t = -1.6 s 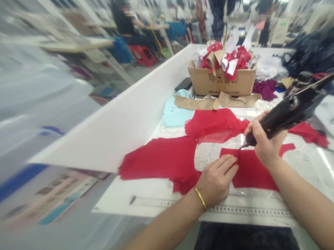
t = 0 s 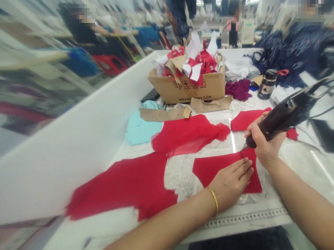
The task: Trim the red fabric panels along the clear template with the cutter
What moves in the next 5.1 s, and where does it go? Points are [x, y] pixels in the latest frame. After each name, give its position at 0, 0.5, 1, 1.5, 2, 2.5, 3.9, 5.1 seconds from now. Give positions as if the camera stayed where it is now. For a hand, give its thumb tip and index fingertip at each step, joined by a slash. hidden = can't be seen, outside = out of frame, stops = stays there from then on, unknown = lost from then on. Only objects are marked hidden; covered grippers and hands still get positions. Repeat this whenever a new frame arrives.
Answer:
black handheld electric cutter: [280, 118] [295, 113] [294, 113] [303, 107] [304, 103] outside stops
red fabric panel: [222, 169] [222, 169] [222, 169] [222, 169] [234, 173] [226, 193] [140, 179] hidden
left hand: [249, 179]/[253, 169] [248, 178]/[254, 169] [247, 178]/[253, 169] [246, 179]/[253, 171] [221, 155]/[218, 154] [212, 189]/[197, 196] [82, 210]/[105, 198] [236, 135]/[235, 137]
right hand: [249, 123]/[260, 121] [264, 117]/[279, 115] [265, 115]/[276, 114] [274, 110]/[289, 108] [276, 108]/[296, 109] [266, 140]/[280, 144] [212, 179]/[209, 184] [249, 148]/[245, 142]

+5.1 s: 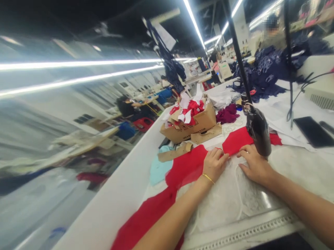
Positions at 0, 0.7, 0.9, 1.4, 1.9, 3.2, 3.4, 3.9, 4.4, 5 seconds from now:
red fabric panel: [240, 140] [226, 186] [227, 185] [221, 190] stops
sheer red mesh piece: hidden hidden hidden hidden [189, 171] [195, 166] [198, 166] [200, 171] [219, 191] [223, 191]
left hand: [227, 155]/[228, 156] [194, 214]/[201, 212] [213, 222]/[216, 195] [279, 221]/[272, 186] [263, 216]/[257, 184] [191, 179]/[192, 180] [188, 180]/[190, 179] [186, 181]/[189, 181] [190, 207]/[199, 199] [195, 200]/[208, 195]
right hand: [241, 163]/[237, 158] [241, 159]/[237, 158] [242, 159]/[238, 157] [242, 152]/[241, 151] [242, 148]/[243, 150] [223, 155]/[223, 154] [221, 159]/[220, 154] [227, 161]/[225, 164] [260, 176]/[260, 179] [271, 182]/[271, 184]

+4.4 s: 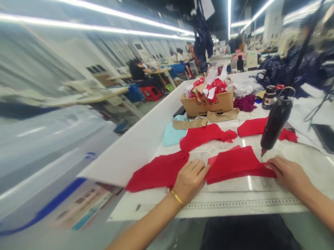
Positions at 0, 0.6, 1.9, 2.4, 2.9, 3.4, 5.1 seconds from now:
black handheld electric cutter: [276, 123] [276, 123] [321, 132] outside [332, 136] [329, 135] [328, 136]
sheer red mesh piece: [235, 162] [236, 164] [229, 167] stops
left hand: [202, 170]/[210, 166] [206, 167]/[217, 167] [282, 203]/[284, 177] [281, 202]/[281, 181] [282, 205]/[281, 182] [286, 209]/[284, 182] [287, 214]/[284, 182]
right hand: [269, 163]/[267, 167] [279, 170]/[276, 173] [289, 137]/[306, 135] [299, 141]/[312, 134] [298, 143]/[310, 136] [296, 141]/[307, 135] [298, 142]/[310, 134]

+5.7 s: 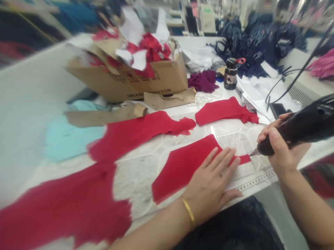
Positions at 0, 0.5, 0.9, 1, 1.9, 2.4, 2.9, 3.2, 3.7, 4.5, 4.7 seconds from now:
black handheld electric cutter: [299, 126] [259, 108] [235, 97] [230, 94] [218, 113] [150, 143] [95, 166] [112, 160] [113, 157] [112, 158] [90, 185]
left hand: [242, 195]/[240, 160] [223, 182]/[218, 151] [224, 182]/[217, 153] [224, 183]/[218, 153] [233, 191]/[219, 156] [233, 186]/[222, 156] unknown

